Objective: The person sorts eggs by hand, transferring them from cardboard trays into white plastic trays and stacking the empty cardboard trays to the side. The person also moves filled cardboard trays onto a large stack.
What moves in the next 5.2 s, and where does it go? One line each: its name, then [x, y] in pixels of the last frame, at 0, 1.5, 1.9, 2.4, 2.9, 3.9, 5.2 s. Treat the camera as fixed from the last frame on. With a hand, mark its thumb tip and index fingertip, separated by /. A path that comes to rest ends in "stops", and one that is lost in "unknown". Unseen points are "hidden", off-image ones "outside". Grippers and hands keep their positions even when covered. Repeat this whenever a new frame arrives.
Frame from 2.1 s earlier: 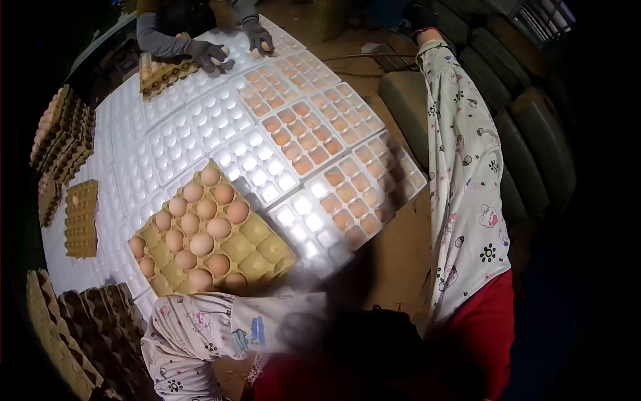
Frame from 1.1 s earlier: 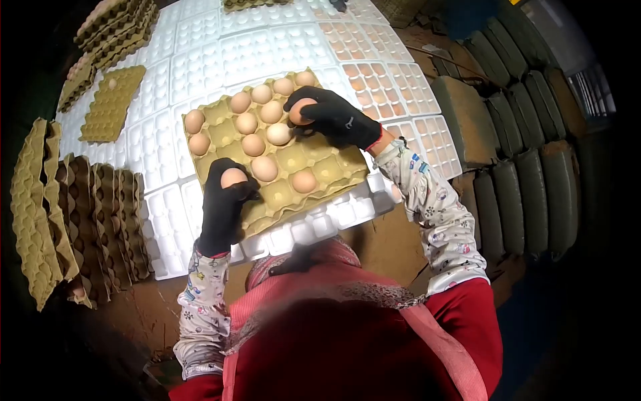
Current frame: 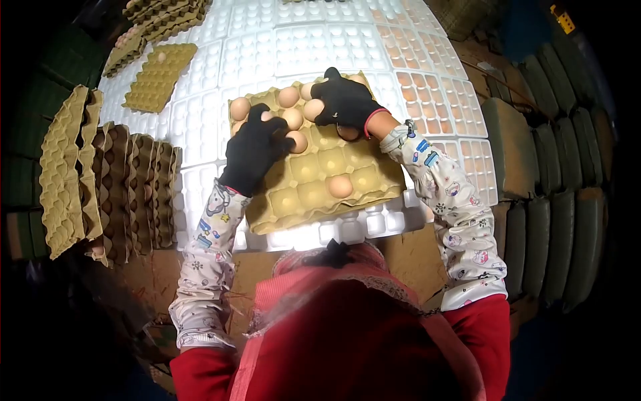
handful of brown eggs: [282, 130] [350, 63] stops
handful of brown eggs: [319, 110] [386, 79] stops
handful of brown eggs: hidden [322, 104] [331, 94] [291, 117] [290, 117] [214, 99] [295, 63]
handful of brown eggs: hidden [345, 103] [348, 93] [312, 97] [294, 95] [378, 79] [321, 59]
left hand: [288, 146]/[285, 125] [348, 53]/[350, 50] [337, 90]/[334, 76] [297, 125]/[291, 109] [293, 126]/[292, 95] [221, 79]/[231, 89] [258, 114]/[258, 89]
right hand: [325, 115]/[320, 98] [383, 79]/[383, 74] [364, 88]/[361, 83] [319, 104]/[316, 90] [294, 96]/[290, 78] [370, 84]/[362, 72] [351, 85]/[346, 77]

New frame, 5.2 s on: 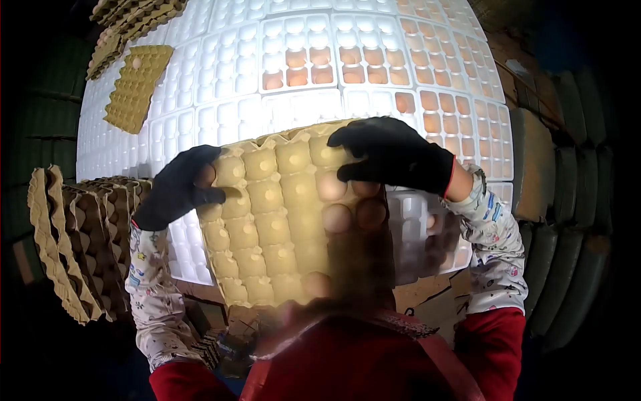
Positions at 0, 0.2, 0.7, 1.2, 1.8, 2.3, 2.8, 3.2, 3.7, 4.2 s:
yellow cardboard egg tray: [292, 216] [292, 216] [292, 216] [292, 216] [292, 216] [292, 216] [292, 216] [292, 216] [292, 216] [250, 236]
handful of brown eggs: [205, 175] [212, 180] [170, 191] [320, 287] [317, 278] [337, 217] [379, 201] [391, 169] [388, 150] [388, 150]
handful of brown eggs: [356, 195] [334, 193] [367, 183] [380, 183] [362, 177] [360, 175] [450, 180] [412, 167] [411, 150] [411, 150]
left hand: [220, 195]/[218, 153] [218, 196]/[213, 160] [187, 206]/[179, 195] [321, 306]/[318, 289] [321, 301]/[314, 279] [345, 244]/[340, 221] [396, 197]/[406, 192] [391, 181]/[405, 162] [415, 142]/[424, 126] [175, 335]/[158, 315]
right hand: [343, 172]/[340, 147] [353, 204]/[351, 198] [373, 233]/[374, 218] [382, 209]/[378, 172] [373, 189]/[375, 171] [372, 183]/[374, 168] [474, 178]/[451, 167] [422, 174]/[421, 166] [429, 156]/[425, 144] [397, 275]/[393, 237]

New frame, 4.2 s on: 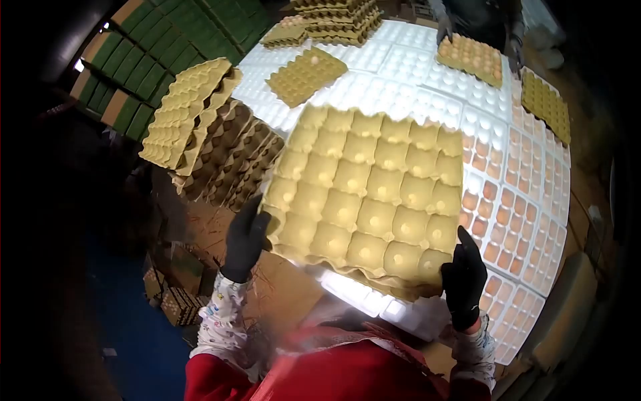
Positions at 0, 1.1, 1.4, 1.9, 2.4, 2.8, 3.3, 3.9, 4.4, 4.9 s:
yellow cardboard egg tray: [366, 195] [182, 129] [199, 100] [545, 239] [525, 265] stops
nested empty cardboard egg trays: [188, 112] [196, 136] [215, 105] [534, 246] [522, 270] stops
yellow cardboard egg tray: hidden [378, 223] [378, 223] [378, 223] [386, 222] [379, 218] [315, 216] stops
handful of brown eggs: hidden hidden hidden [400, 202] [400, 202] [400, 202] [400, 202] [321, 201] [345, 192] [345, 179]
handful of brown eggs: hidden hidden hidden [434, 198] [434, 198] [434, 198] [434, 198] [381, 206] [373, 191] [369, 177]
left hand: [263, 215]/[259, 198] [148, 191]/[146, 179] [187, 147]/[172, 128] [324, 195]/[324, 170] [321, 194]/[341, 203] [320, 194]/[339, 198] [268, 191]/[281, 190] [301, 204]/[305, 190] [322, 218]/[327, 203] [330, 195]/[336, 182]
right hand: [447, 260]/[456, 223] [231, 60]/[236, 56] [293, 84]/[282, 68] [507, 310]/[524, 303] [489, 258]/[485, 251] [432, 239]/[438, 223] [362, 237]/[365, 225] [345, 206]/[354, 193] [349, 193]/[360, 184] [360, 180]/[366, 175]

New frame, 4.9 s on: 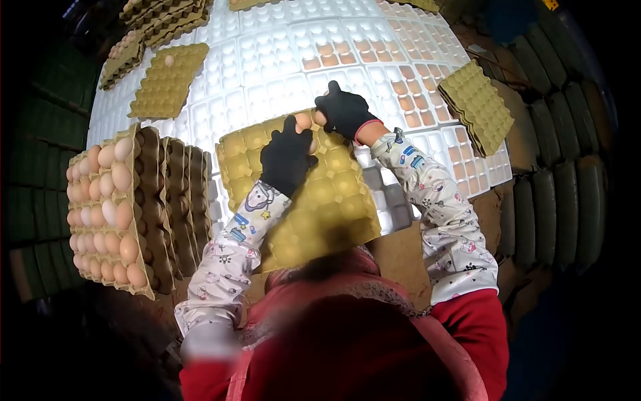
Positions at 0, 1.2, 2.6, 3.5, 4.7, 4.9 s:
yellow cardboard egg tray: [298, 190] [298, 190] [261, 127] [483, 100] [479, 109] [479, 109]
handful of brown eggs: [304, 130] [381, 120] [367, 126] [367, 126] hidden hidden
handful of brown eggs: [322, 115] [396, 112] [379, 116] [379, 116] hidden hidden
left hand: [309, 153]/[307, 135] [383, 125]/[386, 115] [217, 207]/[211, 184] [448, 158]/[443, 146] [270, 252]/[267, 250] [278, 252]/[274, 235]
right hand: [325, 118]/[326, 111] [402, 121]/[394, 115] [441, 156]/[446, 145] [504, 143]/[507, 141] [354, 226]/[353, 210] [347, 230]/[342, 219]

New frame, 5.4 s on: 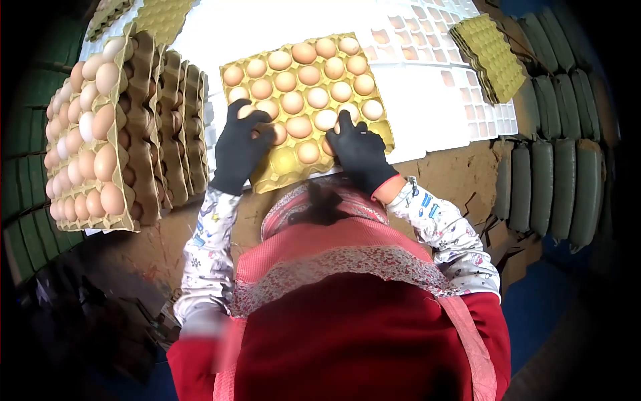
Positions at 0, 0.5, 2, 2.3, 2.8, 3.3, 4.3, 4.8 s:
handful of brown eggs: [256, 124] [332, 126] hidden hidden hidden hidden hidden hidden
handful of brown eggs: [335, 138] [433, 143] [462, 111] [462, 111] hidden hidden hidden hidden
handful of brown eggs: hidden hidden [301, 107] [313, 96] [291, 71] [296, 66] [412, 121] [412, 121]
handful of brown eggs: hidden [391, 108] [403, 82] [365, 79] [363, 58] [363, 50] [463, 91] hidden
left hand: [274, 133]/[265, 117] [331, 122]/[337, 114] [343, 100]/[331, 85] [348, 103]/[343, 92] [327, 49]/[323, 47] [337, 64]/[327, 53] [443, 87]/[443, 77] [368, 46]/[364, 27]
right hand: [342, 142]/[342, 138] [440, 133]/[423, 125] [401, 93]/[388, 80] [366, 87]/[365, 82] [359, 66]/[357, 49] [354, 56]/[359, 52] [454, 92]/[459, 84] [423, 52]/[420, 48]

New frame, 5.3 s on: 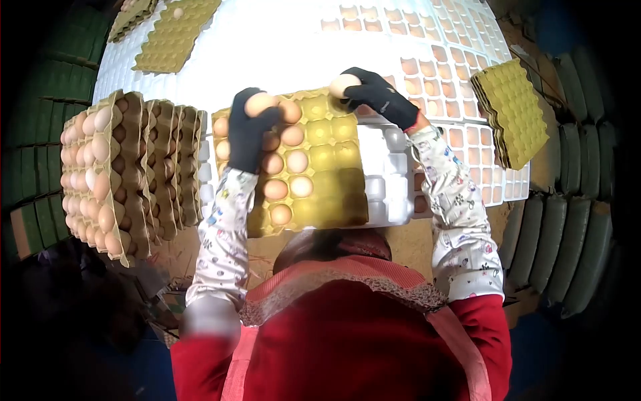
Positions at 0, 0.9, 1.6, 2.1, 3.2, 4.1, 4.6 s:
handful of brown eggs: [266, 106] [199, 176] [262, 114] [368, 71] hidden hidden hidden
handful of brown eggs: [345, 86] [263, 108] [353, 95] [392, 60] hidden hidden hidden
handful of brown eggs: hidden hidden hidden hidden [290, 132] [199, 156] [196, 155]
handful of brown eggs: hidden hidden hidden hidden hidden [265, 136] [244, 125]
left hand: [276, 106]/[272, 109] [210, 178]/[198, 156] [260, 101]/[285, 109] [363, 81]/[374, 63] [288, 141]/[285, 129] [207, 153]/[202, 141] [184, 153]/[197, 145]
right hand: [345, 89]/[338, 85] [256, 112]/[256, 96] [340, 102]/[340, 86] [395, 70]/[388, 56] [308, 143]/[306, 135] [265, 141]/[264, 133] [245, 139]/[245, 129]

